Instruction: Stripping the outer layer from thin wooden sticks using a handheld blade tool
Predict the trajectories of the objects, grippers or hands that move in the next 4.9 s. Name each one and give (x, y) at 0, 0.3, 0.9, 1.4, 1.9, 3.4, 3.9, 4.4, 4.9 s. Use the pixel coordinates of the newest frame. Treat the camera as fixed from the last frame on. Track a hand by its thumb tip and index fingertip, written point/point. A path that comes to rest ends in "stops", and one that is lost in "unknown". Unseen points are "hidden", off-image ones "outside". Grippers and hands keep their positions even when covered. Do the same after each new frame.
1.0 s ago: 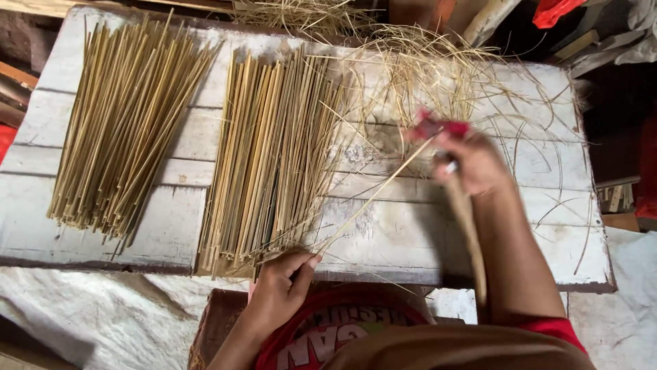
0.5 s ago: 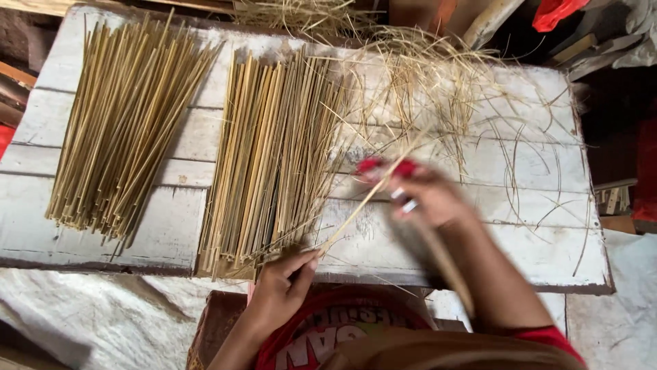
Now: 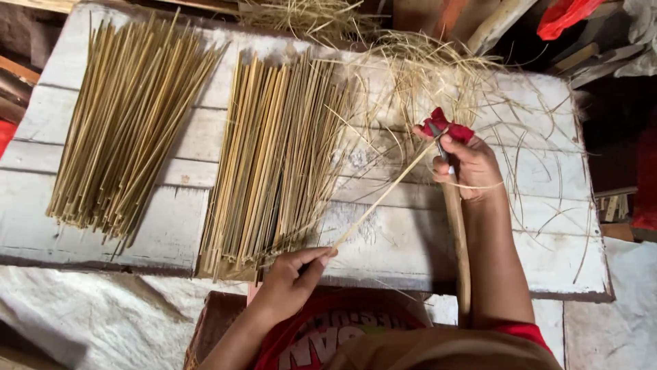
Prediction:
wooden-handled knife: (456, 218) (488, 217) (468, 223) (374, 279) (464, 218) (375, 279) (384, 275) (419, 258) (433, 265)
thin wooden stick: (384, 195) (350, 191) (376, 208) (365, 186) (379, 199) (369, 193) (327, 240) (331, 247) (334, 253)
left hand: (326, 260)/(337, 250) (302, 262)/(313, 254) (315, 277)/(324, 268) (313, 252)/(322, 244) (318, 260)/(323, 251) (316, 242)/(318, 235) (326, 245)/(331, 232) (326, 257)/(335, 250) (333, 260)/(338, 256)
right hand: (442, 140)/(427, 127) (488, 125)/(477, 119) (447, 150)/(430, 137) (340, 243)/(324, 226) (450, 140)/(432, 121) (339, 238)/(331, 239) (349, 235)/(332, 205) (393, 197)/(396, 201) (405, 192)/(392, 180)

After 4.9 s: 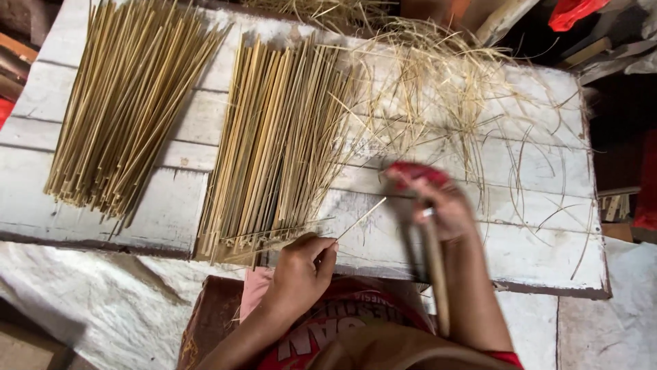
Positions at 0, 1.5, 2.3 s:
wooden-handled knife: (434, 255) (452, 263) (465, 261)
thin wooden stick: (335, 241) (289, 175) (403, 207)
left hand: (333, 248)/(338, 244) (278, 160)/(288, 154) (377, 235)/(378, 201)
right hand: (408, 181)/(395, 169) (454, 196)/(430, 184) (457, 186)/(445, 181)

